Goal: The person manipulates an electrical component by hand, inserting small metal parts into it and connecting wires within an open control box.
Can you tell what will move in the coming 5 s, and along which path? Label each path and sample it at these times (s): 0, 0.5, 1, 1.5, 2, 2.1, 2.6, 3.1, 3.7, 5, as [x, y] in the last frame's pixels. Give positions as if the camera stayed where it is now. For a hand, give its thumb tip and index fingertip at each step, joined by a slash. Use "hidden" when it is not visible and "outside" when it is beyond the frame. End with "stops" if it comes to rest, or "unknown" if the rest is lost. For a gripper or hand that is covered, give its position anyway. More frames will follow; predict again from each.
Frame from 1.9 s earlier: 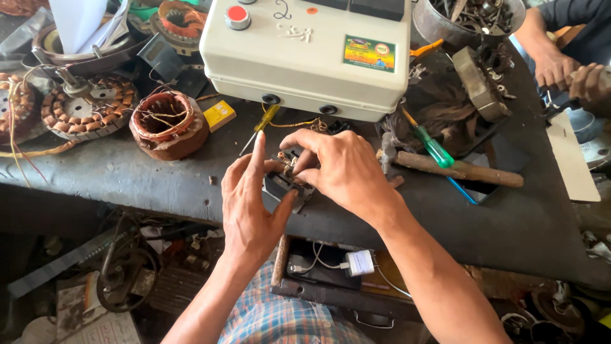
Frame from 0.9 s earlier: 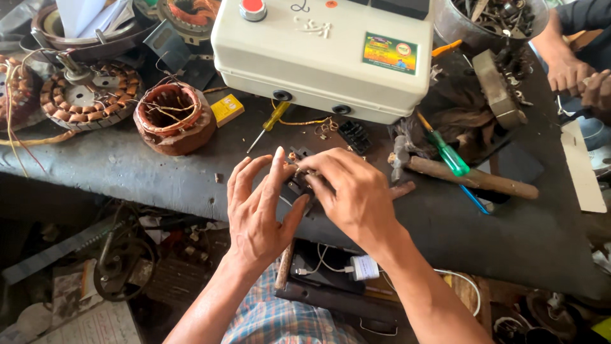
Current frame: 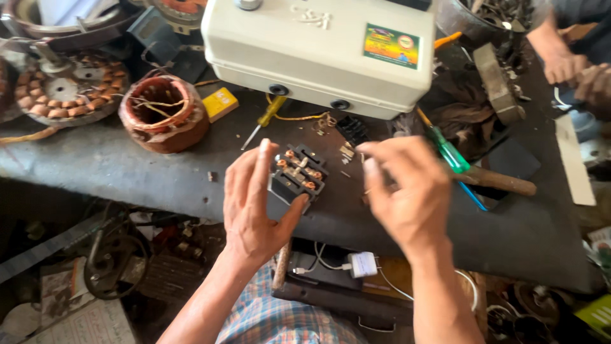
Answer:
thin brass contact strip: [347, 153] [347, 153] [334, 157] [319, 162] [304, 167] [301, 167] [297, 172] [330, 166] [328, 170] [299, 168]
left hand: [300, 196]/[263, 143] [301, 197]/[246, 126] [298, 200]/[247, 125] [310, 196]/[252, 135] [302, 198]/[260, 140] [301, 198]/[262, 141] [302, 202]/[264, 133] [303, 202]/[261, 131] stops
right hand: [373, 160]/[366, 148] [377, 167]/[375, 160] [347, 165]/[348, 158] [347, 150]/[353, 145] [312, 173]/[310, 163] [307, 175]/[307, 165] [302, 173]/[309, 167] [339, 167]/[333, 161] [337, 175]/[333, 164] [308, 181]/[307, 172]

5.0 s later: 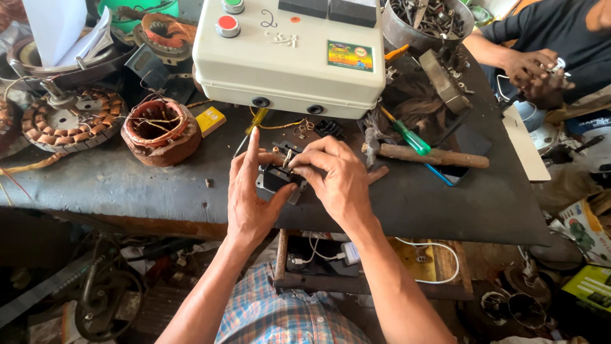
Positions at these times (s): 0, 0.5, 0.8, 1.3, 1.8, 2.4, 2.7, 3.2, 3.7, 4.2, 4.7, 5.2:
right hand: [297, 170]/[296, 161] [296, 169]/[291, 164] [291, 167]/[293, 162] [287, 162]/[288, 153] [292, 167]/[289, 152] [293, 168]/[290, 138] [294, 169]/[288, 139] [295, 173]/[292, 144] [299, 181]/[294, 152] [302, 183]/[299, 152] [305, 190]/[297, 161] [303, 192]/[303, 154]

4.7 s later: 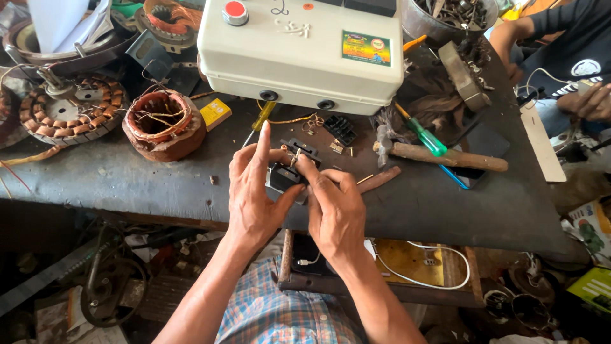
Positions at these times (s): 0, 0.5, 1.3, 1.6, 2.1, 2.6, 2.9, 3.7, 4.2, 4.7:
tiny metal clip: [338, 142] [338, 142] [338, 142] [338, 142] [339, 144] [340, 145] [345, 153] [317, 193] [317, 196] [313, 179]
left hand: [299, 191]/[263, 125] [303, 189]/[262, 127] [302, 188]/[261, 130] [298, 187]/[247, 130] [284, 183]/[240, 121] [284, 186]/[240, 123] [278, 182]/[236, 123] [311, 204]/[295, 145] [308, 202]/[292, 147] [283, 195]/[243, 138]
right hand: [313, 188]/[305, 158] [311, 190]/[312, 151] [312, 185]/[314, 151] [385, 162]/[390, 135] [337, 154]/[334, 147] [341, 152]/[341, 142] [346, 161]/[348, 148] [324, 197]/[326, 185] [325, 203]/[326, 189] [317, 184]/[321, 175]

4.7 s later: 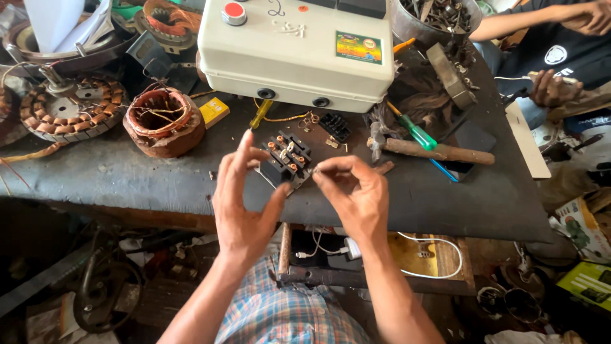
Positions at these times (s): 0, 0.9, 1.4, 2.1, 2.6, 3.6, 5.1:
tiny metal clip: [313, 172] [288, 159] [284, 159] [284, 156] [283, 155] hidden hidden
left hand: [284, 188]/[246, 131] [287, 184]/[257, 121] [287, 185]/[258, 120] [286, 184]/[256, 119] [286, 185]/[255, 124] [289, 187]/[254, 125] [287, 182]/[242, 123]
right hand: [316, 177]/[320, 168] [292, 163]/[294, 153] [288, 162]/[290, 152] [296, 164]/[290, 156] [298, 170]/[287, 158] [300, 163]/[291, 140] [290, 147]/[287, 132]

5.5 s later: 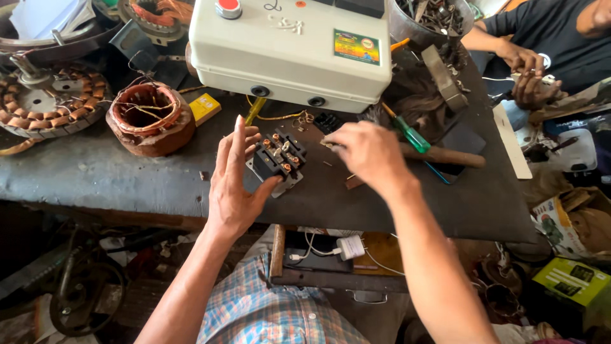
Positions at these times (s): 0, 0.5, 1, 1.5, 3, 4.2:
small brass contact piece: [327, 143] [328, 137] [327, 146] [301, 153] [289, 160] [288, 158]
left hand: [280, 178]/[238, 116] [282, 185]/[245, 119] [285, 186]/[252, 122] [287, 186]/[255, 113] [288, 188]/[257, 112] [287, 185]/[250, 118]
right hand: [337, 149]/[328, 141] [333, 141]/[329, 130] [334, 153]/[331, 141] [311, 156]/[305, 148] [298, 163]/[294, 154] [294, 160]/[299, 149]

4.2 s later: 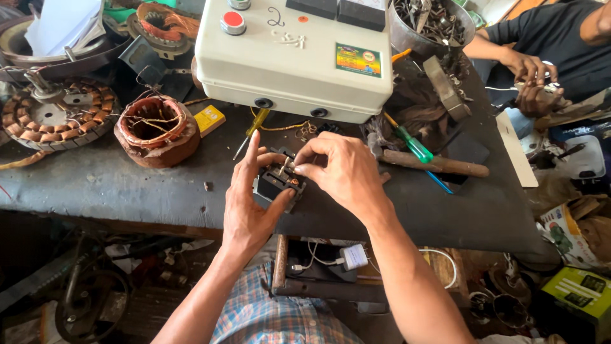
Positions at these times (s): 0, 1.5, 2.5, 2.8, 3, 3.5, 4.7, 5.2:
tiny metal spring: hidden hidden hidden hidden [312, 142] [318, 160] [290, 166] [295, 163]
left hand: [290, 195]/[253, 131] [288, 190]/[247, 124] [281, 191]/[255, 114] [278, 190]/[254, 113] [278, 188]/[254, 114] [279, 189]/[258, 115] [278, 192]/[262, 114] [277, 193]/[268, 115]
right hand: [298, 171]/[303, 160] [390, 148]/[388, 138] [305, 141]/[304, 137] [309, 141]/[308, 137] [317, 147]/[315, 139] [329, 162]/[326, 156] [296, 167]/[297, 161] [301, 162]/[299, 158]

